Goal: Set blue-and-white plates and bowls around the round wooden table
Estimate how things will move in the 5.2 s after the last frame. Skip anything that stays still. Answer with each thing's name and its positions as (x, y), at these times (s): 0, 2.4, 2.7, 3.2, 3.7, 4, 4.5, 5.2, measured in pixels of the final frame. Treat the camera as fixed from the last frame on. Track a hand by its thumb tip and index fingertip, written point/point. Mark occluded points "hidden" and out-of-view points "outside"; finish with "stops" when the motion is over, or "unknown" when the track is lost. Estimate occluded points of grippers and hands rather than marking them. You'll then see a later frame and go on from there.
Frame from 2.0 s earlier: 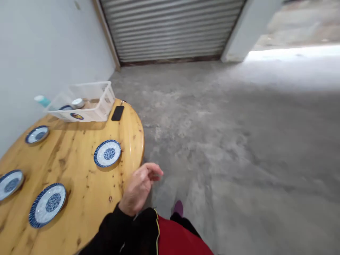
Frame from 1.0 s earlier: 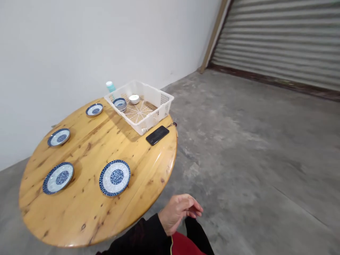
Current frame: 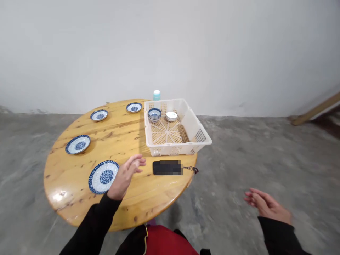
blue-and-white bowl: (155, 113) (167, 113) (171, 150) outside outside (86, 225) (100, 163) (111, 136)
right hand: (249, 191)/(251, 191) (168, 114)/(172, 117) (170, 148)/(169, 151) outside (101, 245)/(96, 243) (93, 214)/(90, 211) (104, 163)/(105, 162) (112, 140)/(114, 139)

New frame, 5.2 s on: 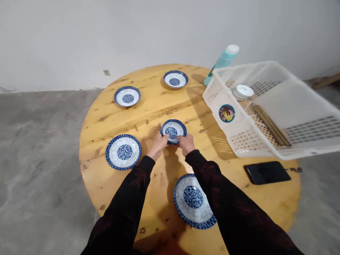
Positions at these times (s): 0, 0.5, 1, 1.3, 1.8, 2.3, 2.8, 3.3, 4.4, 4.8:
blue-and-white bowl: (174, 130) (167, 124) (167, 123) (168, 121) (200, 163) (202, 196) stops
left hand: (169, 135)/(171, 134) (163, 127)/(165, 128) (157, 122)/(154, 119) (159, 122)/(159, 117) (189, 172)/(189, 161) (188, 195)/(193, 186) (164, 190)/(168, 182) (151, 200)/(155, 193) (152, 216)/(154, 205) (144, 249)/(147, 234)

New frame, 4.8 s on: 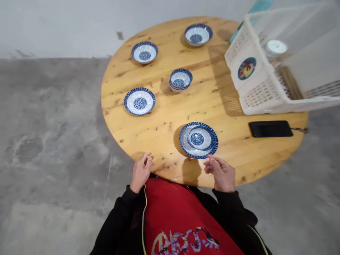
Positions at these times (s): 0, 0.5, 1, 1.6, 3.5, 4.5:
blue-and-white bowl: (181, 79) (181, 79) (181, 79) (181, 79) (178, 76) (136, 98)
left hand: (151, 158)/(153, 155) (151, 187)/(153, 181) (127, 178)/(132, 172) (78, 156)/(89, 153) (166, 74)/(172, 70) (132, 86)/(128, 91)
right hand: (209, 158)/(208, 157) (179, 179)/(176, 175) (159, 174)/(158, 171) (110, 157)/(112, 155) (182, 84)/(186, 84) (139, 106)/(143, 108)

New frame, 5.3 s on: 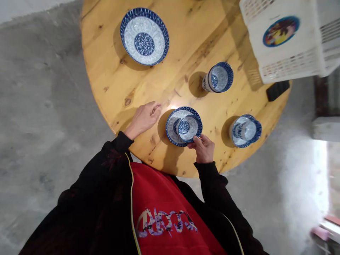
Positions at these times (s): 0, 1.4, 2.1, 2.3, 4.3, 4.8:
blue-and-white bowl: (219, 77) (219, 77) (219, 77) (219, 77) hidden (171, 43)
right hand: (193, 136)/(194, 138) (169, 165)/(163, 158) (149, 179)/(144, 172) (136, 172)/(132, 165) unknown

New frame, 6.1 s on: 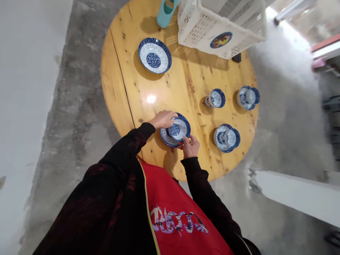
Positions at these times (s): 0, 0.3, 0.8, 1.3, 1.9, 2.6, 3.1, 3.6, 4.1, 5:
blue-and-white bowl: (216, 98) (216, 98) (216, 98) (216, 98) (216, 98) (216, 98) (216, 98) (193, 80) (163, 54) (152, 54)
left hand: (171, 120)/(178, 119) (172, 120)/(177, 119) (156, 119)/(159, 118) (153, 140)/(154, 137) (142, 149)/(144, 145) (108, 102)/(114, 104) (124, 82)/(124, 88) (133, 78)/(136, 83) (156, 31)/(153, 42) (147, 37)/(148, 45)
right hand: (184, 137)/(184, 135) (183, 137)/(184, 135) (186, 145)/(184, 144) (180, 146)/(176, 142) (151, 149)/(147, 147) (148, 112)/(146, 110) unknown

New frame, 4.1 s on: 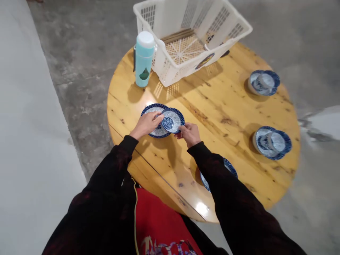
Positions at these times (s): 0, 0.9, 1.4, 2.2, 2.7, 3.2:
blue-and-white bowl: (172, 120) (160, 122) (159, 122) (159, 122) (155, 119) (155, 119)
left hand: (161, 116)/(161, 121) (150, 115)/(152, 117) (149, 116)/(153, 118) (149, 117)/(153, 118) (146, 112)/(147, 114) (144, 149)/(150, 148)
right hand: (179, 128)/(178, 129) (163, 129)/(168, 130) (163, 130)/(168, 131) (163, 129)/(167, 131) (164, 125)/(167, 131) (157, 176)/(157, 175)

